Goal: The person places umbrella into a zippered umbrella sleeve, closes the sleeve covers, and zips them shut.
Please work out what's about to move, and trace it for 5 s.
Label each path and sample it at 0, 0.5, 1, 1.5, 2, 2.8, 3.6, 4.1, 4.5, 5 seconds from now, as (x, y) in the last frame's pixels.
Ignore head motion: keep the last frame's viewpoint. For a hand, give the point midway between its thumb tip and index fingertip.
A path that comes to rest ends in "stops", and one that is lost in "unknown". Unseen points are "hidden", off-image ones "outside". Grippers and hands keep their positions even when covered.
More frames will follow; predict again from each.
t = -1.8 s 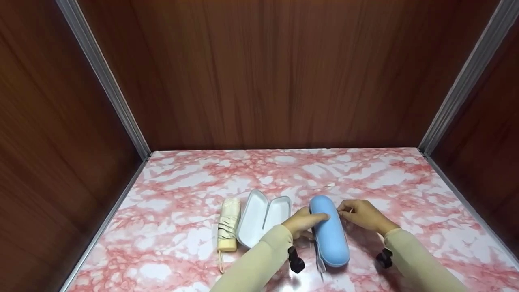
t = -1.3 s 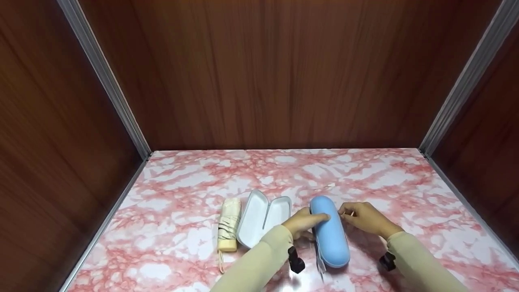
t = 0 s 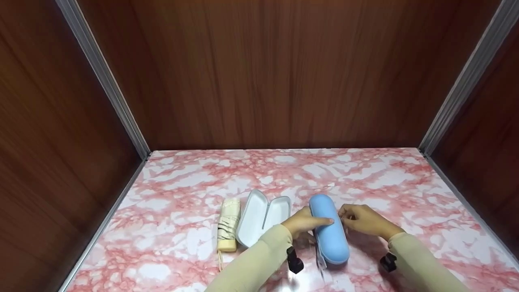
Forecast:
right hand: (342, 217) (339, 210) (340, 211) (341, 213) (342, 216) (344, 221) (347, 228) (348, 232) (350, 238) (352, 241)

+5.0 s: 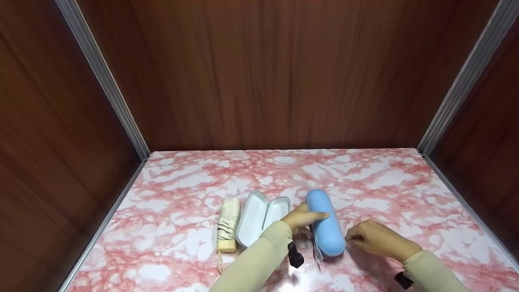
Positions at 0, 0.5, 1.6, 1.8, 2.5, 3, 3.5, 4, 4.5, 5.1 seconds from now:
right hand: (352, 241) (353, 244) (351, 252) (348, 256) (343, 260) (350, 244) (342, 214) (331, 211) stops

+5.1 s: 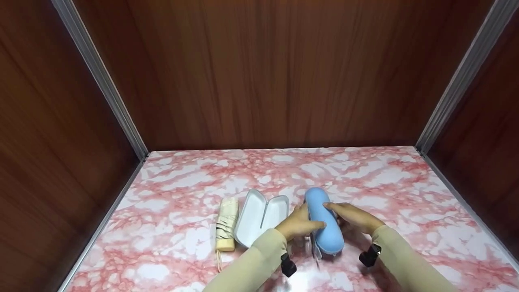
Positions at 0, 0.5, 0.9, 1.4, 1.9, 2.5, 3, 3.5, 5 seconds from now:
left hand: (324, 211) (334, 230) (344, 249) (341, 250) (339, 250) (340, 253) (338, 253) (330, 254) (321, 246)

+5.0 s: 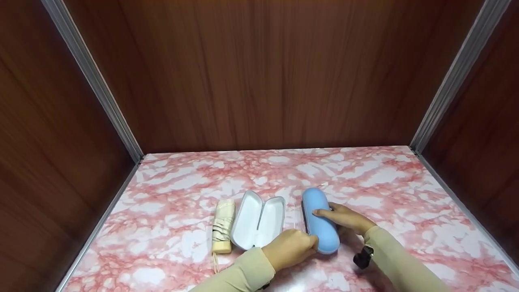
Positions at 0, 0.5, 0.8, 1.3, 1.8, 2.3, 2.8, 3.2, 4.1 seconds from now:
left hand: (318, 247) (316, 244) (315, 242) (312, 237) (311, 235) (308, 232) (310, 237) (311, 241) (283, 224)

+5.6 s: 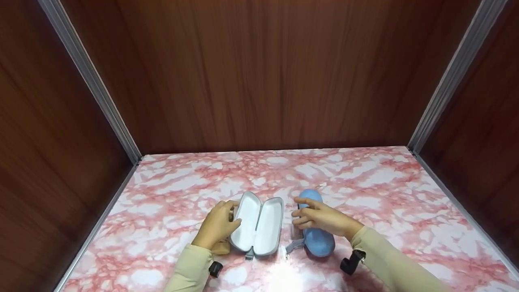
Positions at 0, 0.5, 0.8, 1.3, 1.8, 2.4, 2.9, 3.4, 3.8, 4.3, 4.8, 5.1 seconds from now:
left hand: (244, 208) (243, 209) (242, 210) (239, 222) (239, 225) (239, 224) (233, 212) (219, 222) (225, 227) (228, 226) (229, 221) (230, 220)
right hand: (301, 202) (289, 211) (285, 211) (281, 210) (279, 208) stops

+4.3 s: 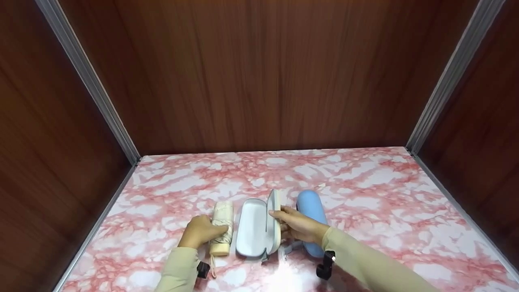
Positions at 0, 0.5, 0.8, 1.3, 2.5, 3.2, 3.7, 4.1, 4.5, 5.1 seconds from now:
folded cream umbrella: (221, 228) (224, 226) (224, 227) (226, 224) (251, 224) stops
left hand: (226, 227) (228, 222) (229, 221) (228, 216) (252, 216) (253, 218) (251, 214) (251, 222) (252, 237) (255, 229)

